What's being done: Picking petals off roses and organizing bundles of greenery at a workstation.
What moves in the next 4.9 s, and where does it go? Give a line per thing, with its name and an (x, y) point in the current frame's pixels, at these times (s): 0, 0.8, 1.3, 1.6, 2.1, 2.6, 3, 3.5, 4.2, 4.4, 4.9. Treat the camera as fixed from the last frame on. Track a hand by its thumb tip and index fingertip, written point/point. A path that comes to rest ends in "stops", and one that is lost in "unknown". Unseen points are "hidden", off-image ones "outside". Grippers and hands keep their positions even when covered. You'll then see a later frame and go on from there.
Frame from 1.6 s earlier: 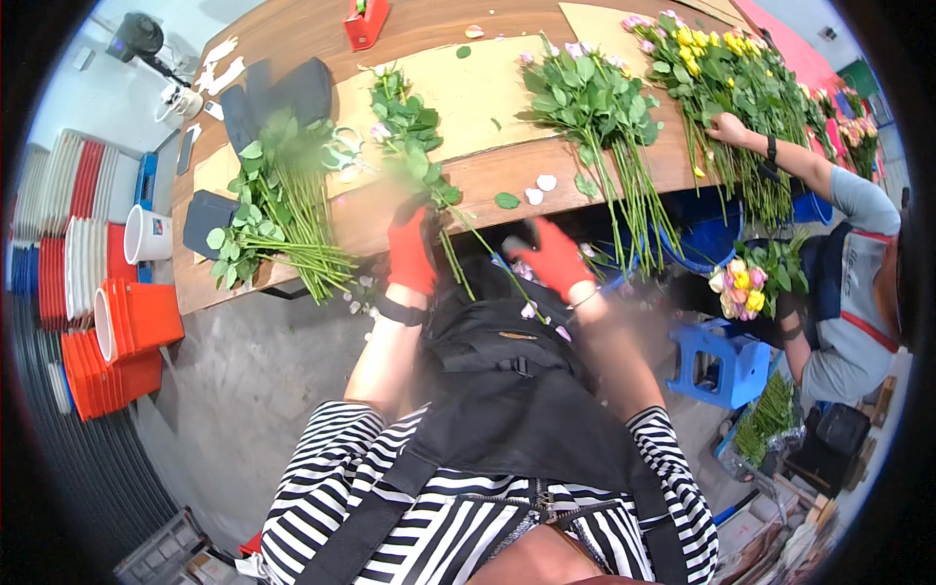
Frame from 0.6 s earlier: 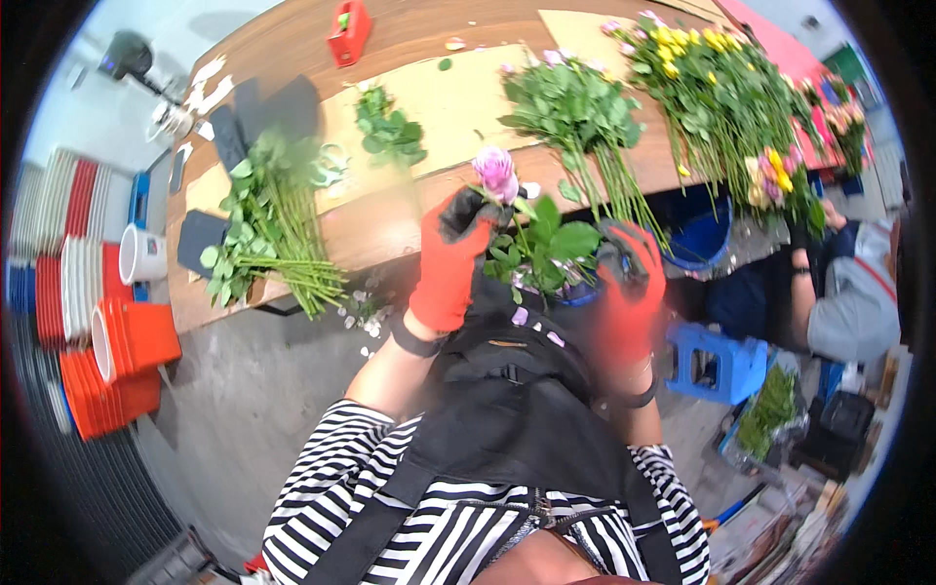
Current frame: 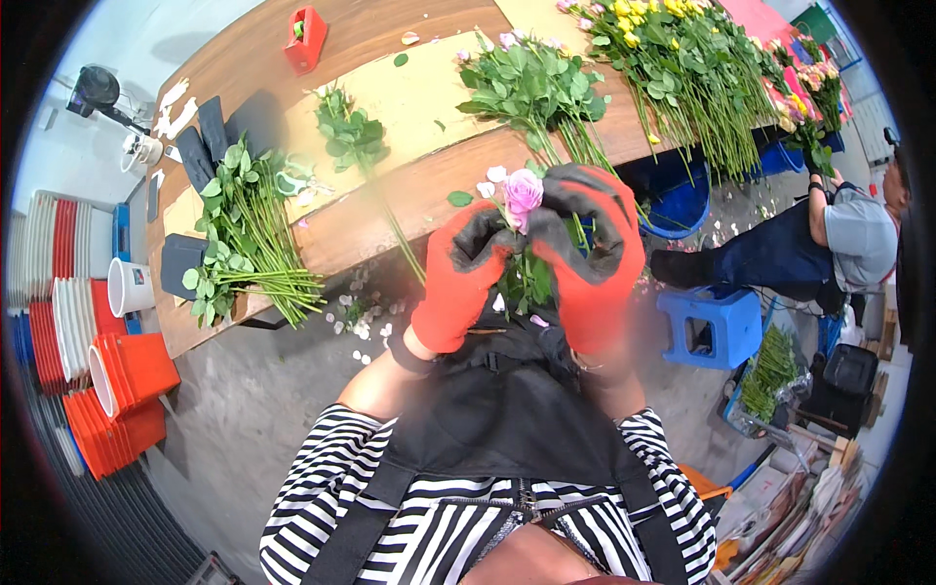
pink rose with leafy stem: (524, 238) (515, 231) (519, 233) (527, 236) (513, 228) (508, 226) (510, 225) (512, 226) (512, 239) (491, 227) (535, 111)
left hand: (509, 241)/(504, 210) (496, 233)/(498, 224) (505, 236)/(502, 217) (505, 240)/(505, 220) (495, 227)/(474, 205) (494, 229)/(471, 216) (502, 227)/(482, 218) (500, 232)/(487, 221) (478, 214)/(488, 197) (449, 180)/(454, 172) (409, 227)/(388, 235)
right hand: (533, 233)/(558, 196) (513, 238)/(538, 193) (545, 227)/(561, 193) (550, 226)/(568, 192) (547, 234)/(574, 189) (517, 243)/(550, 208) (519, 234)/(545, 210) (529, 215)/(544, 168) (589, 208)/(582, 187) (562, 262)/(562, 212) (580, 184)/(592, 161)

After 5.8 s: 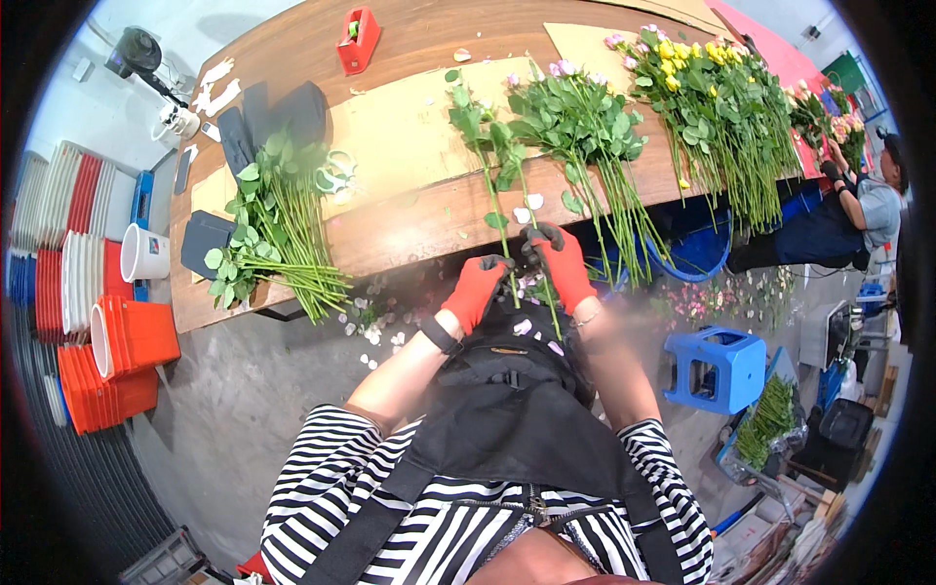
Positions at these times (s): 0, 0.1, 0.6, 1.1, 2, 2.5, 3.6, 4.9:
pink rose with leafy stem: (519, 173) (542, 170) (501, 174) (528, 189) (595, 254) (627, 259) (599, 246) (593, 249)
pink rose with leafy stem: (484, 164) (487, 162) (509, 169) stops
left hand: (507, 261)/(514, 266) (502, 262)/(501, 262) (463, 130)/(480, 125) (502, 157)/(508, 140) (550, 239)/(558, 232) (556, 255)/(565, 243) (562, 247)/(552, 222) (556, 245)/(545, 222)
right hand: (531, 242)/(528, 235) (549, 245)/(544, 231) (550, 327)/(557, 300) (569, 304)/(578, 275) (626, 250)/(649, 213) (624, 243)/(630, 219) (638, 248)/(653, 213) (629, 260)/(657, 230)

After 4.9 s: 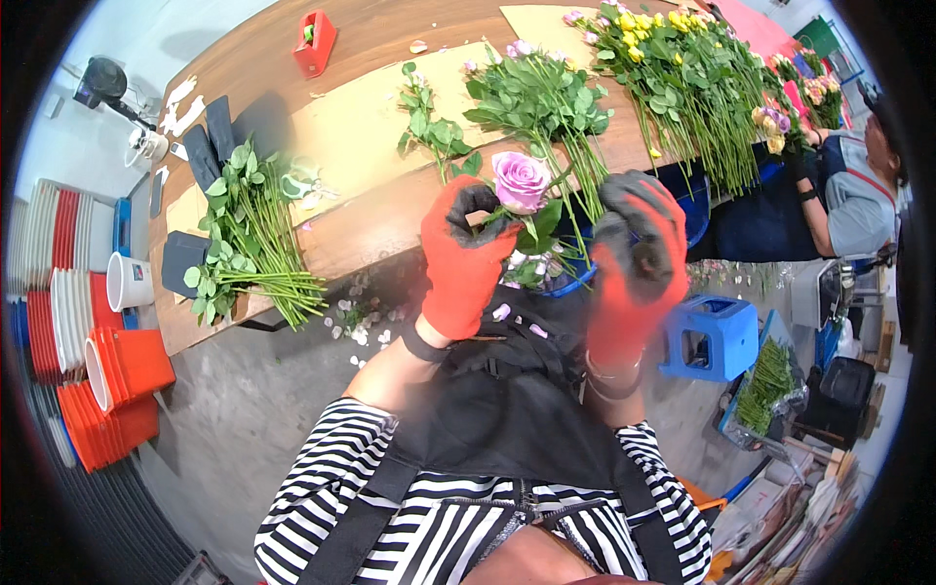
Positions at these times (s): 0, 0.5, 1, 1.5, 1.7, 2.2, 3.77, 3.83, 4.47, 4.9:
left hand: (514, 226)/(500, 204) (520, 229)/(516, 212) (524, 237)/(514, 213) (526, 240)/(522, 214) (525, 237)/(521, 210) (513, 235)/(499, 209) (509, 236)/(509, 222) (512, 239)/(511, 222) (522, 242)/(509, 217) (509, 230)/(505, 213)
right hand: (589, 234)/(614, 199) (543, 241)/(566, 206) (551, 220)/(569, 192) (548, 232)/(573, 190) (575, 224)/(578, 182) (544, 230)/(573, 187) (557, 230)/(574, 188) (555, 228)/(570, 190) (548, 238)/(578, 196) (607, 233)/(604, 207)

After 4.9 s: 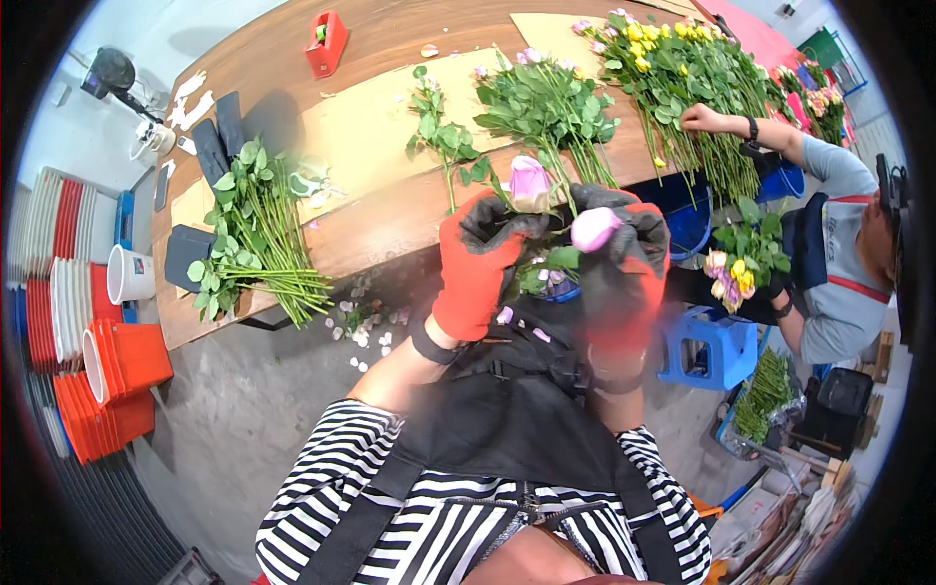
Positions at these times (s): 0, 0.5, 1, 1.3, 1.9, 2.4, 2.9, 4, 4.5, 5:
pink rose with leafy stem: (537, 228) (439, 176) (553, 132) hidden hidden hidden hidden hidden hidden hidden
pink rose with leafy stem: (445, 152) (445, 152) (445, 152) (504, 156) (480, 193) (520, 237) (539, 253) (551, 241) stops
left hand: (521, 231)/(518, 215) (398, 138)/(386, 118) (478, 258)/(473, 259) (515, 283)/(522, 278) (431, 155)/(448, 144) (493, 234)/(471, 199) (509, 251)/(508, 226) (520, 241)/(511, 214) (521, 243)/(510, 214) (530, 241)/(514, 217)
right hand: (617, 236)/(615, 211) (523, 310)/(522, 261) (553, 191)/(574, 162) (500, 212)/(495, 205) (550, 300)/(552, 273) (550, 249)/(569, 215) (585, 231)/(590, 198) (583, 243)/(608, 201) (542, 254)/(573, 223) (547, 257)/(573, 226)

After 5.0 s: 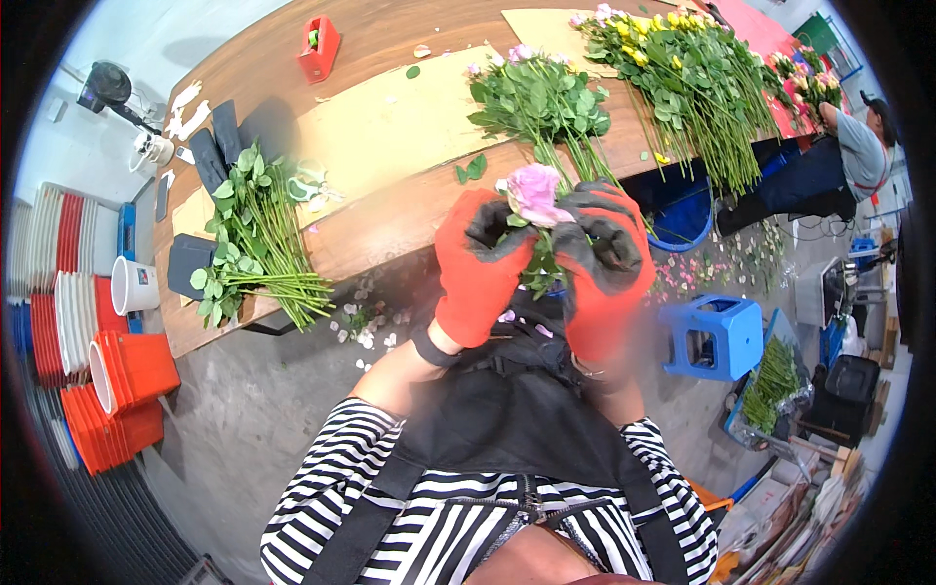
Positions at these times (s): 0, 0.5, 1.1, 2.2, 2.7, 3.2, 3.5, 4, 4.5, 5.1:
pink rose with leafy stem: (537, 231) (542, 231) (547, 236) (548, 244) (553, 239) (534, 239) (551, 248) (554, 249) (551, 248) (540, 251)
left hand: (526, 234)/(508, 210) (528, 239)/(514, 215) (518, 232)/(513, 206) (525, 232)/(517, 207) (527, 238)/(520, 212) (512, 224)/(501, 200) (521, 236)/(497, 206) (525, 223)/(534, 210) (521, 227)/(507, 203) (518, 221)/(523, 217)
right hand: (543, 250)/(568, 216) (553, 234)/(581, 187) (650, 235)/(636, 204) (570, 232)/(599, 195) (563, 228)/(595, 203) (561, 260)/(593, 237) (581, 212)/(593, 171) (612, 208)/(626, 173) (629, 206)/(630, 173) (554, 253)/(584, 227)

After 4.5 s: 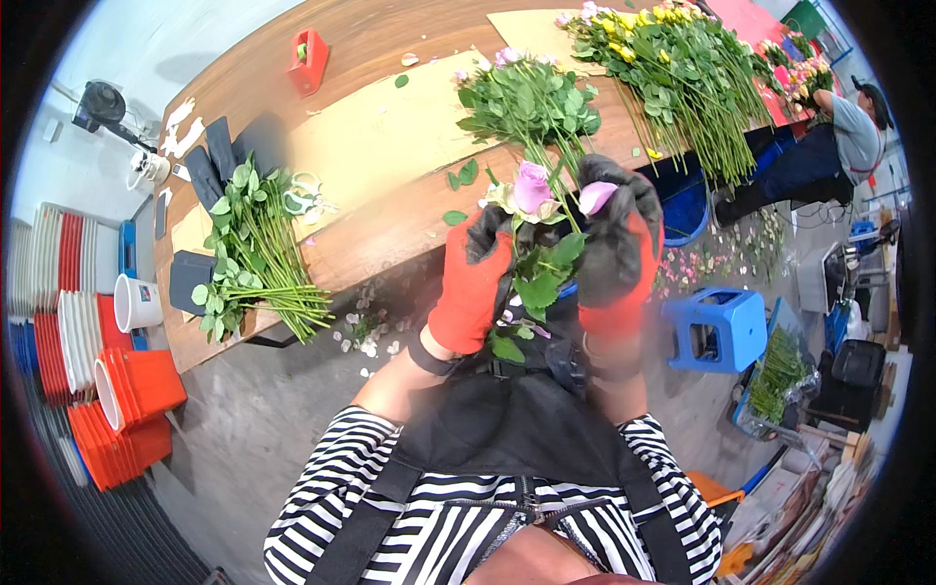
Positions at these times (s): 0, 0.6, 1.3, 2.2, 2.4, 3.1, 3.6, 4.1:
pink rose with leafy stem: (537, 252) (524, 255) (528, 264) (528, 264) (531, 265) (526, 262) (503, 251) (406, 202)
left hand: (505, 232)/(492, 209) (501, 227)/(506, 222) (522, 233)/(538, 221) (520, 226)/(532, 213) (518, 222)/(528, 210) (514, 224)/(530, 212) (495, 206)/(517, 209) (317, 140)/(329, 113)
right hand: (608, 205)/(607, 172) (534, 257)/(560, 230) (560, 203)/(561, 171) (566, 218)/(574, 191) (566, 212)/(573, 180) (566, 247)/(573, 226) (645, 242)/(625, 186) (529, 304)/(525, 269)

